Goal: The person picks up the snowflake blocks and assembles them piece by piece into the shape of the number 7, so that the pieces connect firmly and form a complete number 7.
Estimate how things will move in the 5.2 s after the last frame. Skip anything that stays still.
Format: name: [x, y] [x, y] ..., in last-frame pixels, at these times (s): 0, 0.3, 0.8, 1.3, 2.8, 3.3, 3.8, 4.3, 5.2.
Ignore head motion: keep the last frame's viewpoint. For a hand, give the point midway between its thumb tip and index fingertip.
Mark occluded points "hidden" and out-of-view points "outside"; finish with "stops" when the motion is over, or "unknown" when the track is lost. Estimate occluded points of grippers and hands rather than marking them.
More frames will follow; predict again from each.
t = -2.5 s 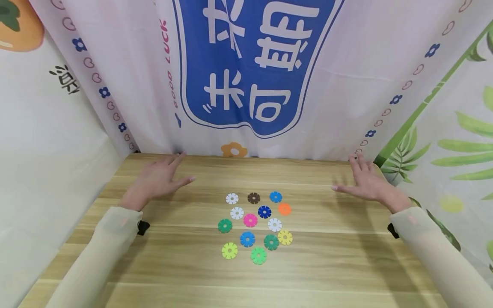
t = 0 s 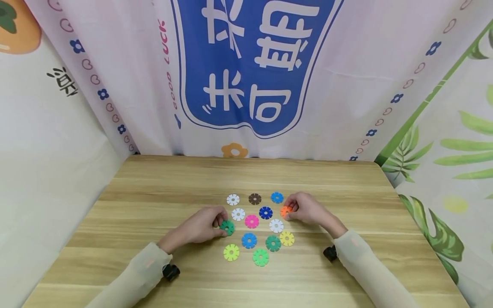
orange snowflake block: [286, 211] [286, 215] [281, 214] [277, 212] [273, 217] [281, 214] [298, 208] [299, 212] [295, 212]
green snowflake block: [227, 228] [229, 225] [247, 215] [255, 211] [263, 218] [270, 215] [288, 209] [289, 214] [285, 213]
blue snowflake block: [249, 240] [249, 240] [249, 240] [249, 240] [249, 240] [249, 240] [249, 240] [249, 240] [258, 221]
left hand: [221, 228] [224, 223] [237, 214] [244, 209] [253, 216] [260, 213] [247, 235] [246, 241] [250, 220]
right hand: [278, 213] [280, 213] [279, 213] [273, 214] [268, 222] [277, 216] [294, 213] stops

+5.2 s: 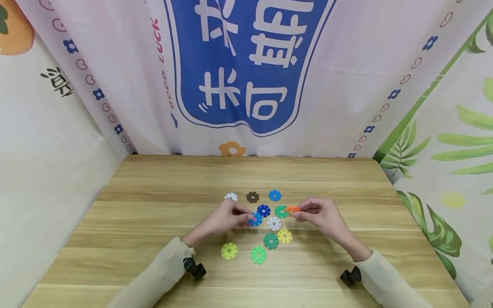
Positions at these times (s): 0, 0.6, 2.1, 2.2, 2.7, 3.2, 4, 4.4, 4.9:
orange snowflake block: [292, 210] [289, 210] [282, 210] [282, 210] [286, 207] [286, 209] [284, 211] [287, 210] [291, 207]
green snowflake block: [282, 211] [279, 211] [271, 215] [271, 214] [277, 210] [276, 213] [275, 215] [277, 213] [281, 209]
blue snowflake block: [255, 219] [262, 213] [262, 214] [262, 214] [267, 210] [266, 214] [264, 216] [267, 214] [270, 210]
neon yellow snowflake block: [230, 251] [230, 251] [230, 251] [230, 251] [230, 251] [230, 251] [232, 249] [245, 224] [256, 208]
left hand: [248, 219] [252, 212] [253, 215] [253, 215] [244, 223] [224, 252] [225, 248] [236, 222] [245, 208]
right hand: [289, 214] [284, 214] [277, 216] [277, 216] [282, 212] [282, 214] [280, 215] [281, 214] [285, 210]

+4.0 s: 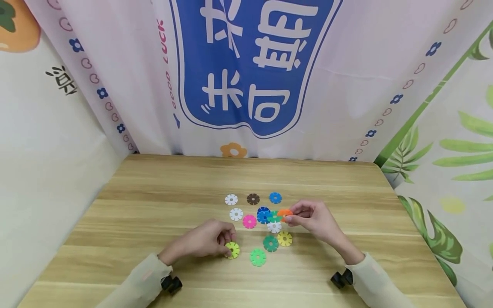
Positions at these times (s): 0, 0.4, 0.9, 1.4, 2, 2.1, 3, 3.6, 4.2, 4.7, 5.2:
orange snowflake block: [285, 213] [287, 212] [291, 209] [292, 207] [291, 211] [291, 212] [287, 212] [288, 211] [294, 202] [310, 195] [322, 190]
green snowflake block: [275, 217] [277, 215] [281, 211] [282, 210] [281, 211] [281, 212] [276, 213] [277, 213] [283, 202] [300, 196] [310, 189]
blue snowflake block: [265, 217] [267, 215] [271, 212] [271, 209] [271, 210] [271, 211] [266, 212] [267, 212] [274, 203] [291, 198] [301, 192]
neon yellow snowflake block: [232, 250] [245, 226] [257, 210] [257, 209] [259, 210] [259, 211] [255, 212] [257, 212] [264, 205] [281, 200] [292, 193]
left hand: [225, 249] [236, 223] [245, 209] [247, 208] [250, 211] [250, 211] [246, 211] [248, 213] [256, 206] [260, 221] [254, 256]
right hand: [280, 217] [282, 216] [286, 213] [287, 211] [287, 215] [287, 215] [282, 218] [283, 216] [280, 212] [288, 202] [298, 194]

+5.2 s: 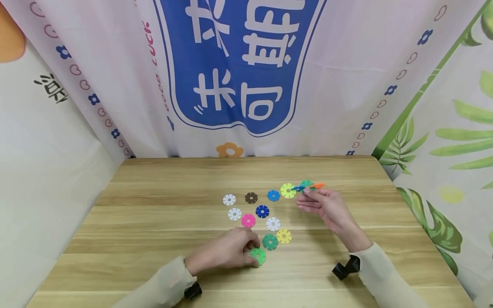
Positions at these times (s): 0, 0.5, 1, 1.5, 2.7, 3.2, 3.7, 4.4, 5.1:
orange snowflake block: [318, 187] [317, 186] [315, 187] [314, 188] [307, 194] [306, 192] [305, 191] [306, 190] [297, 175]
green snowflake block: [307, 186] [306, 185] [304, 187] [303, 188] [296, 194] [295, 192] [294, 191] [296, 193] [290, 181]
blue snowflake block: [297, 189] [296, 189] [295, 189] [294, 192] [288, 197] [287, 196] [286, 196] [288, 197] [283, 189]
neon yellow snowflake block: [288, 191] [287, 191] [286, 192] [284, 194] [279, 201] [277, 200] [277, 200] [279, 202] [276, 197]
light green snowflake block: [258, 256] [261, 255] [264, 212] [269, 199] [268, 202] stops
left hand: [252, 256] [252, 252] [255, 210] [260, 199] [259, 204] stops
right hand: [295, 191] [294, 192] [293, 193] [292, 195] [285, 202] [285, 200] [284, 199] [285, 200] [276, 208]

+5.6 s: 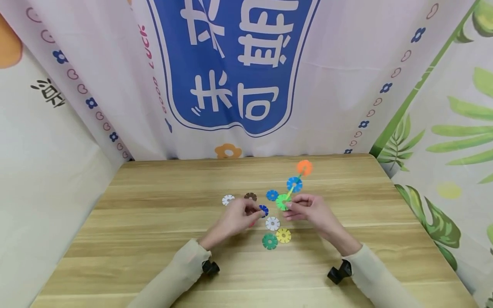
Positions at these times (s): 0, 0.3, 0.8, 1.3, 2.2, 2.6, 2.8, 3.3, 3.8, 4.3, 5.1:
orange snowflake block: [304, 168] [312, 164] [309, 167] [301, 167] [286, 172] [281, 175] [280, 175] [272, 176] [261, 168] [275, 167] [273, 170]
green snowflake block: [300, 176] [309, 173] [306, 175] [298, 177] [284, 181] [281, 184] [280, 183] [273, 185] [265, 175] [280, 173] [277, 177]
blue snowflake block: [294, 184] [304, 182] [302, 185] [295, 186] [283, 190] [280, 193] [280, 193] [275, 194] [270, 182] [284, 181] [281, 183]
neon yellow snowflake block: [290, 193] [300, 191] [299, 194] [293, 196] [282, 201] [280, 202] [280, 202] [277, 204] [275, 190] [289, 188] [287, 191]
light green snowflake block: [283, 202] [295, 200] [295, 204] [290, 205] [279, 211] [279, 214] [279, 213] [279, 215] [281, 198] [294, 197] [292, 199]
pink snowflake block: [251, 224] [251, 224] [247, 224] [256, 221] [265, 212] [267, 213] [268, 212] [268, 215] [273, 202] [285, 201] [284, 204]
left hand: [257, 214] [245, 220] [244, 224] [249, 218] [258, 212] [261, 215] [261, 215] [263, 217] [268, 205] [265, 241] [264, 247]
right hand: [279, 207] [291, 203] [291, 205] [286, 206] [276, 210] [276, 212] [277, 213] [276, 214] [272, 203] [286, 201] [285, 203]

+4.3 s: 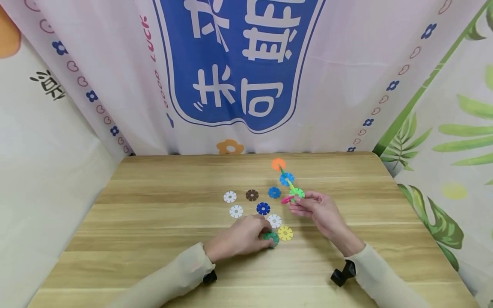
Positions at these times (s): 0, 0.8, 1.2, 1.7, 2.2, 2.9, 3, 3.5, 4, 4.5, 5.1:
orange snowflake block: [278, 164] [276, 167] [272, 168] [263, 170] [265, 167] [271, 162] [271, 162] [272, 165] [288, 157] [289, 158] [281, 161]
green snowflake block: [283, 171] [280, 174] [276, 175] [269, 177] [271, 174] [275, 171] [275, 171] [276, 173] [292, 165] [293, 166] [285, 169]
blue snowflake block: [287, 179] [284, 181] [281, 182] [275, 184] [276, 181] [278, 179] [279, 178] [280, 180] [295, 173] [296, 174] [288, 176]
neon yellow snowflake block: [292, 187] [289, 189] [287, 189] [281, 190] [282, 189] [283, 187] [283, 186] [283, 189] [299, 182] [300, 182] [293, 184]
green snowflake block: [271, 240] [270, 245] [270, 225] [268, 213] [269, 209] [270, 206] [270, 206] [272, 208] [285, 198] [286, 198] [279, 201]
white snowflake block: [275, 221] [275, 221] [275, 221] [275, 221] [275, 221] [275, 221] [275, 221] [275, 221] [275, 221] [273, 226] [263, 211]
left hand: [267, 239] [265, 245] [262, 222] [258, 211] [260, 208] [260, 205] [260, 204] [262, 206] [267, 218] [269, 226] [255, 209]
right hand: [288, 199] [287, 201] [285, 201] [282, 201] [280, 202] [278, 203] [278, 202] [279, 203] [293, 195] [295, 195] [287, 197]

